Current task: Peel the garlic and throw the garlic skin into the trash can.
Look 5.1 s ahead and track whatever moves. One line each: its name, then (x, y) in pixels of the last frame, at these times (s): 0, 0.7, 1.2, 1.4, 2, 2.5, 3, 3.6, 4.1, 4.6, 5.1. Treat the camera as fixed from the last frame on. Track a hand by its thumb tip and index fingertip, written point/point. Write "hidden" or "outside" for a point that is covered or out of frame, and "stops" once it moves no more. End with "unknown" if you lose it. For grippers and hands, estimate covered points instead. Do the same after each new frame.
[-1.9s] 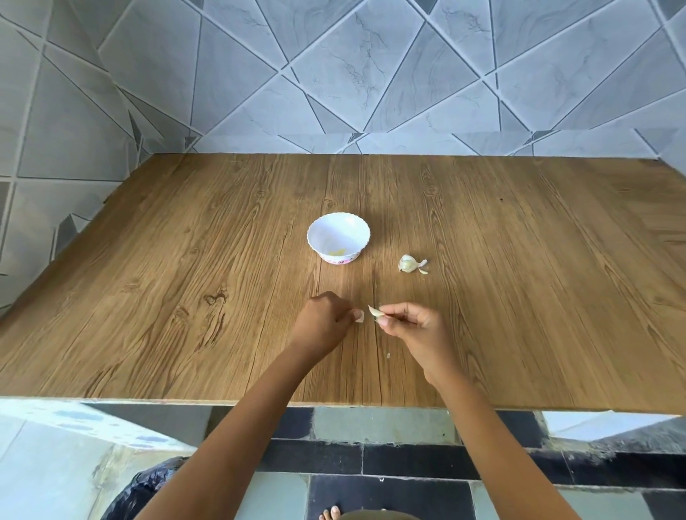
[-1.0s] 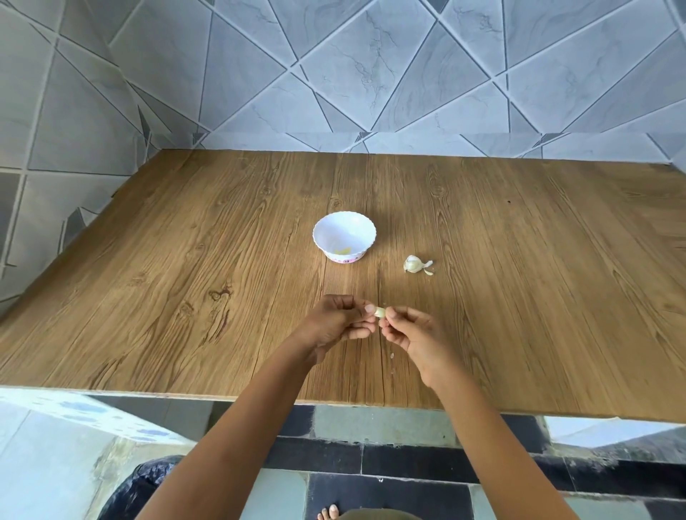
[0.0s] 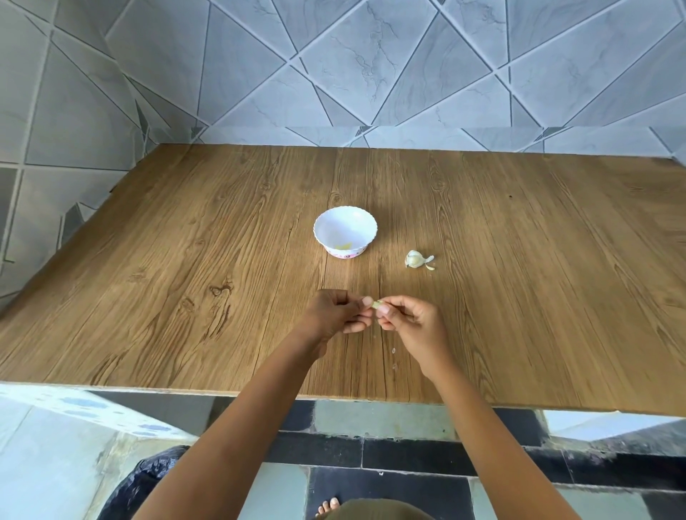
larger garlic clove: (375, 305) (368, 301) (366, 299) (366, 299) (366, 299) (383, 286) (378, 295) (374, 307) (377, 304) (382, 304) (384, 305)
small thin garlic clove: hidden (381, 335) (381, 335) (381, 335) (410, 299) (432, 271) stops
left hand: (370, 300)/(372, 307) (363, 299)/(363, 301) (361, 299)/(361, 300) (360, 299)/(360, 299) (361, 298)/(361, 299) (378, 286)/(379, 289) (373, 294)/(377, 294) (371, 298)/(371, 310) (371, 297)/(371, 308) (368, 299)/(367, 304) (379, 305)/(382, 303)
right hand: (380, 308)/(377, 301) (384, 308)/(381, 304) (378, 317)/(387, 318) (389, 315)/(380, 308) (378, 328)/(381, 327) (430, 271)/(435, 272) (383, 302)/(383, 290) (384, 309)/(382, 318) (377, 309)/(379, 317) (384, 311)/(388, 315) (385, 311)/(383, 309)

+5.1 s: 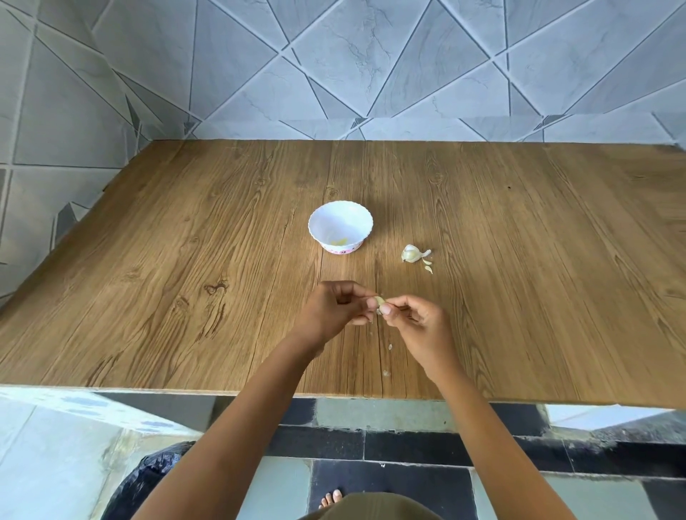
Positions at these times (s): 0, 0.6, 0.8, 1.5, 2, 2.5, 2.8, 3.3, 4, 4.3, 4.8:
larger garlic clove: (379, 301) (379, 302) (377, 306) (378, 307) (379, 303) (380, 308) (372, 305) (303, 275) (296, 276) stops
left hand: (375, 302)/(378, 300) (376, 306)/(379, 300) (372, 304)/(375, 306) (360, 292)/(359, 300) (374, 303)/(377, 300) (375, 312)/(377, 305) (364, 310)/(364, 303) (294, 281)/(296, 279) (322, 300)/(324, 296) (326, 303)/(332, 298) (326, 300)/(332, 294)
right hand: (381, 307)/(378, 305) (381, 307)/(377, 303) (383, 308)/(379, 304) (381, 315)/(379, 299) (378, 309)/(380, 302) (386, 306)/(382, 306) (388, 312)/(389, 310) (376, 324)/(385, 300) (379, 388)/(393, 358) (381, 353)/(395, 335) (353, 307)/(362, 279)

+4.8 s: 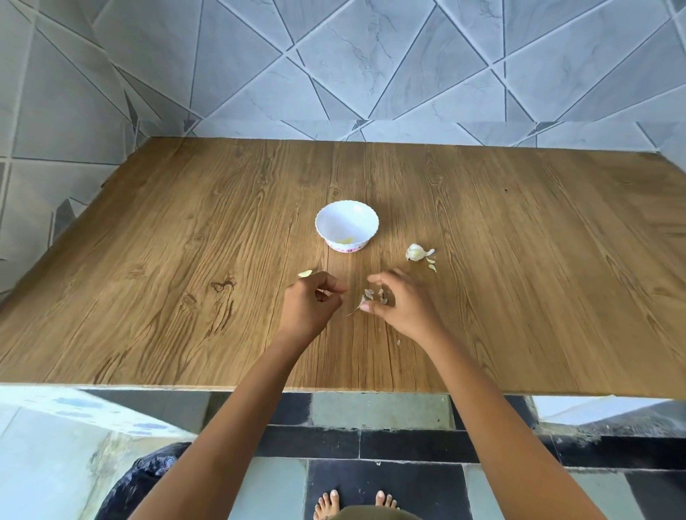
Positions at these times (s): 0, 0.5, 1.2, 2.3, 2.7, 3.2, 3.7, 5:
papery garlic skins: (373, 296) (384, 318) (352, 302) (347, 299) (337, 309) (335, 318) (341, 323) (326, 315)
left hand: (336, 297)/(342, 291) (345, 295)/(350, 292) (353, 287)/(360, 285) (349, 282)/(363, 280) (341, 289)/(355, 286) (336, 299)/(351, 295) (343, 303)/(358, 301) (328, 295)/(345, 292)
right hand: (361, 304)/(369, 277) (396, 325)/(379, 318) (366, 300)/(349, 288) (401, 343)/(399, 304) (388, 329)/(388, 319) (397, 325)/(391, 330) (390, 316)/(385, 321) (376, 337)/(386, 315)

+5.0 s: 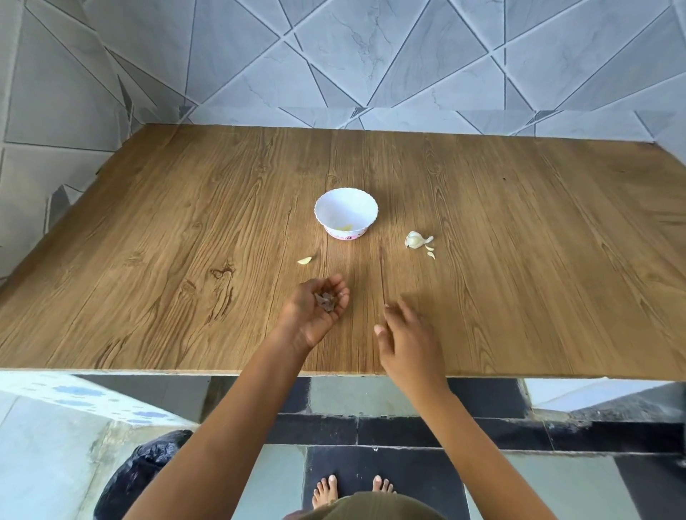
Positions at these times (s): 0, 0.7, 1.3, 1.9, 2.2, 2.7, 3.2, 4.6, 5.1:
papery garlic skins: (326, 300) (327, 297) (331, 298) (342, 300) (365, 295) (363, 294) (343, 294) outside hidden
left hand: (328, 281)/(345, 278) (327, 278)/(344, 276) (331, 279)/(349, 278) (342, 281)/(359, 281) (367, 280)/(380, 280) (365, 278)/(381, 276) (342, 276)/(359, 274) outside (130, 509)/(141, 501)
right hand: (376, 322)/(386, 301) (377, 318)/(391, 310) (394, 292)/(395, 297) (393, 290)/(391, 292) (374, 291)/(381, 287) (370, 286)/(376, 287) (379, 290)/(378, 274) (59, 503)/(46, 499) (141, 489)/(140, 488)

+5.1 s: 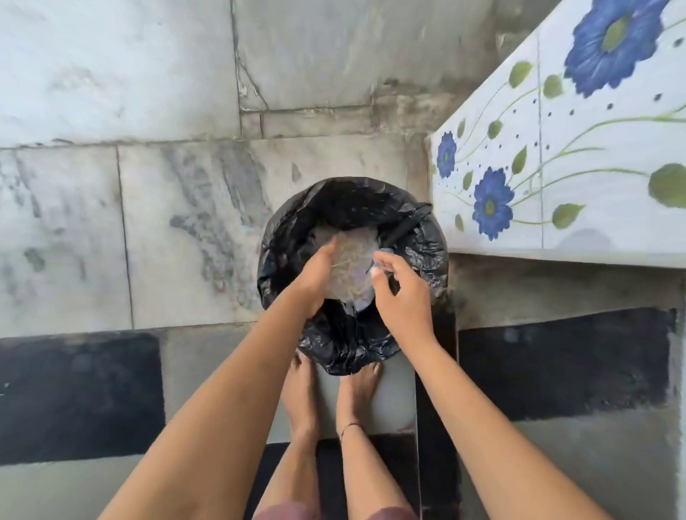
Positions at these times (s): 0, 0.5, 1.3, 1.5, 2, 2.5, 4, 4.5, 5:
left hand: (336, 240)/(344, 240) (330, 248)/(339, 250) (312, 327)/(291, 215) unknown
right hand: (372, 267)/(371, 253) (328, 251)/(333, 228) (496, 365)/(586, 217) unknown

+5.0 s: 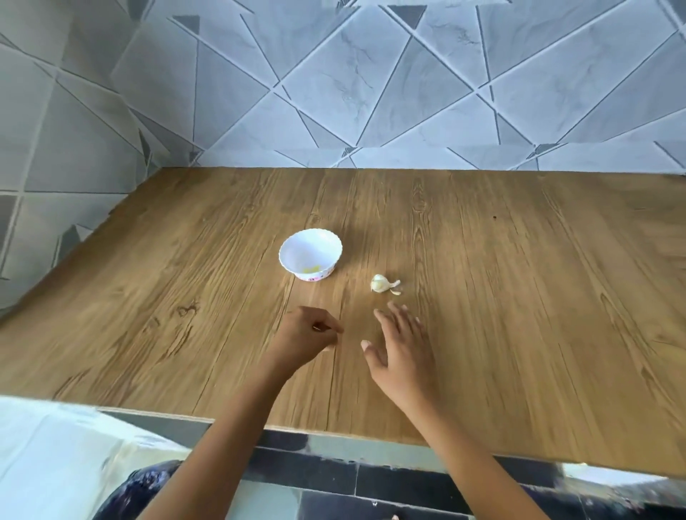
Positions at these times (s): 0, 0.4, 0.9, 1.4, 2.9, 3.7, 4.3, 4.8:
small thin garlic clove: hidden hidden hidden (330, 344) (338, 336) (330, 336) (328, 330) (319, 331)
left hand: (329, 337)/(342, 335) (315, 341)/(329, 344) (325, 346)/(326, 346) (324, 345)/(327, 347) (316, 336)/(309, 332) (319, 335)/(322, 335) (321, 333)/(325, 330) (314, 330)/(319, 330)
right hand: (367, 339)/(377, 320) (355, 355)/(369, 339) (354, 353)/(363, 336) (331, 346)/(329, 347) (335, 336)/(329, 341) (327, 338)/(319, 340) (328, 328)/(323, 333) (324, 333)/(331, 345)

